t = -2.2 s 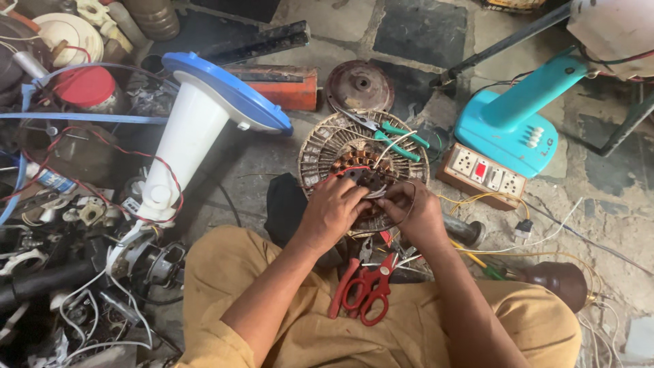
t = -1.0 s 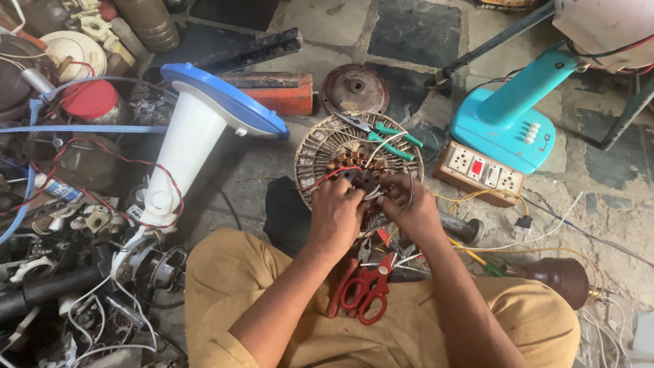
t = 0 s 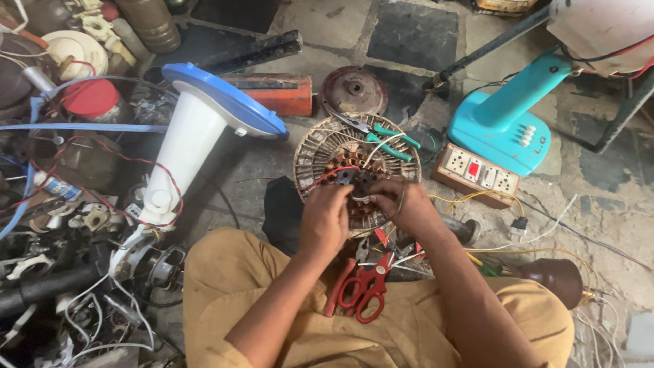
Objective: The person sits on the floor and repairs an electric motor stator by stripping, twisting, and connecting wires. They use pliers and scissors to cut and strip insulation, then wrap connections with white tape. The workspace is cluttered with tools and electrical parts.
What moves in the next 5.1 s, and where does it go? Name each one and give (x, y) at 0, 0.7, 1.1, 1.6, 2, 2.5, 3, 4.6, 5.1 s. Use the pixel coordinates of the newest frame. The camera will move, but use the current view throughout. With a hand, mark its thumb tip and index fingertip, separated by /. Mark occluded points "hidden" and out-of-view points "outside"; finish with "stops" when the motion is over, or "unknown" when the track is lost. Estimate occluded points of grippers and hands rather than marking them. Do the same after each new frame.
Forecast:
left hand: (347, 200)/(351, 186) (349, 212)/(346, 191) (347, 206)/(337, 177) (355, 215)/(366, 201) (373, 208)/(380, 196) (373, 203)/(377, 196) (370, 205)/(376, 196) outside outside
right hand: (375, 200)/(373, 189) (372, 201)/(371, 192) (372, 198)/(370, 187) (437, 211)/(440, 194) (428, 211)/(432, 195) (399, 209)/(402, 193) (385, 194)/(387, 186) unknown

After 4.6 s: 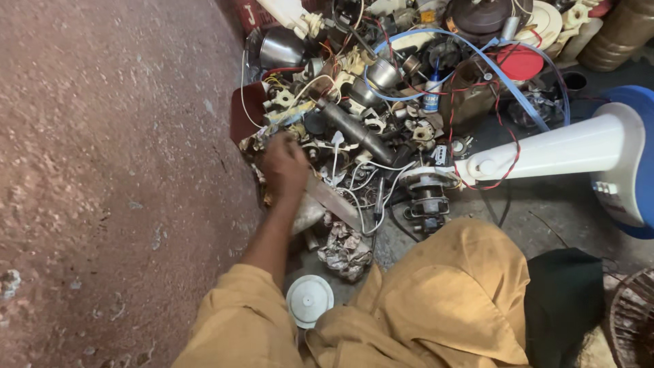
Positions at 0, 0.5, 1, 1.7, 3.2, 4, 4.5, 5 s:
left hand: (294, 146)/(292, 141) (283, 182)/(268, 185) (287, 152)/(270, 142) outside outside outside outside outside

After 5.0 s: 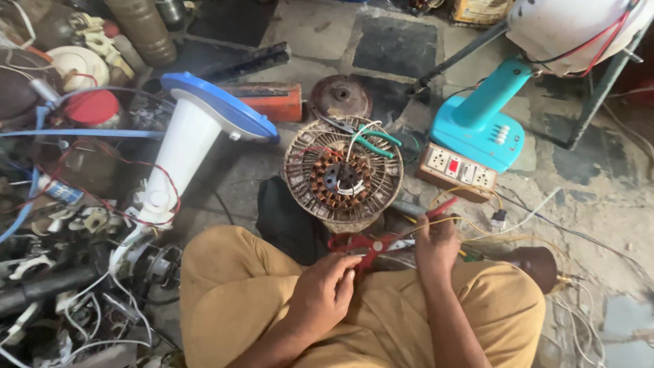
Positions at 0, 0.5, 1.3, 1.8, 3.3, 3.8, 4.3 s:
red-handled wire stripper: (429, 217) (421, 211) (381, 218) (392, 242) (402, 260) (396, 248) (345, 196)
bunch of thin red, white and black lead wires: (348, 152) (348, 152) (348, 152) (348, 152) (348, 152) (347, 136) (324, 149)
left hand: (353, 273)/(356, 258) (370, 277)/(371, 256) (356, 229)/(357, 228) (360, 239)/(363, 233) (370, 262)/(368, 253) (366, 193)/(369, 189) (326, 152)/(332, 143)
right hand: (421, 218)/(428, 217) (419, 215)/(420, 205) (367, 258)/(391, 218) (399, 248)/(404, 232) (401, 282)/(383, 251) (396, 260)/(383, 238) (349, 217)/(335, 204)

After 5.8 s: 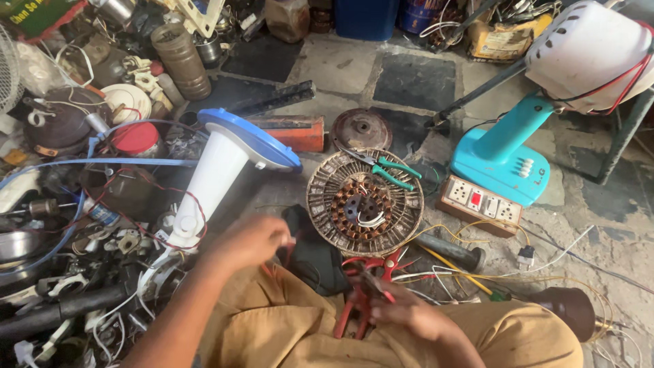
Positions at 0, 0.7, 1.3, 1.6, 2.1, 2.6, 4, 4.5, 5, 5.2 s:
red-handled wire stripper: (374, 284) (434, 271) (439, 269) (454, 265) (409, 233) (397, 218) (401, 213) (402, 220) (399, 219) (404, 222)
bunch of thin red, white and black lead wires: (278, 256) (210, 222) (222, 245) stops
left hand: (285, 235)/(285, 234) (177, 201)/(182, 200) (148, 225)/(119, 212) (311, 214)/(309, 205) (367, 198)/(361, 193) (370, 199)/(367, 193) stops
right hand: (376, 307)/(357, 281) (433, 281)/(424, 270) (434, 280)/(429, 262) (435, 279)/(439, 272) (405, 241)/(418, 203) (396, 229)/(401, 179) (394, 235)/(405, 204) (399, 233)/(412, 201) (388, 235)/(410, 207) (396, 234)/(416, 206)

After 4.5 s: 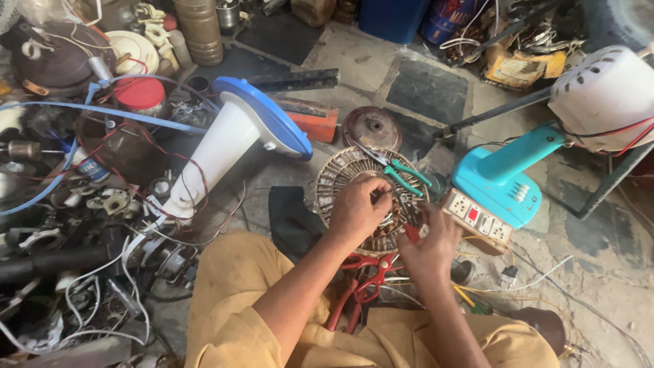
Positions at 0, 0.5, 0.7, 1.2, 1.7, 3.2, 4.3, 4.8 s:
red-handled wire stripper: (411, 221) (406, 219) (410, 222) (410, 215) (408, 220) (553, 259) (409, 225) (397, 222)
right hand: (406, 233)/(424, 204) (393, 233)/(417, 209) (401, 233)/(425, 209) (400, 228)/(412, 215) (402, 231)/(424, 190) (524, 273)/(531, 261) (404, 237)/(424, 201) (391, 233)/(412, 196)

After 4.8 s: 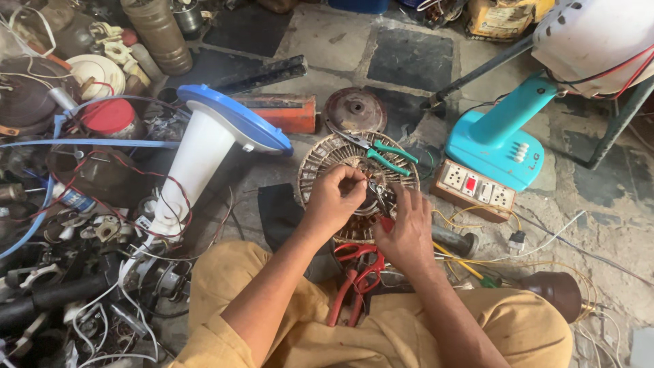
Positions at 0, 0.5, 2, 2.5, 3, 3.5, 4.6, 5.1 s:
red-handled wire stripper: (384, 212) (380, 209) (573, 192) (466, 213) (397, 202) (390, 202) (401, 185) (385, 206)
right hand: (381, 223)/(396, 182) (378, 222)/(391, 191) (517, 195)/(548, 180) (440, 231)/(457, 211) (396, 215)/(403, 173) (390, 216)/(394, 177) (387, 194)/(393, 176) (382, 212)/(386, 179)

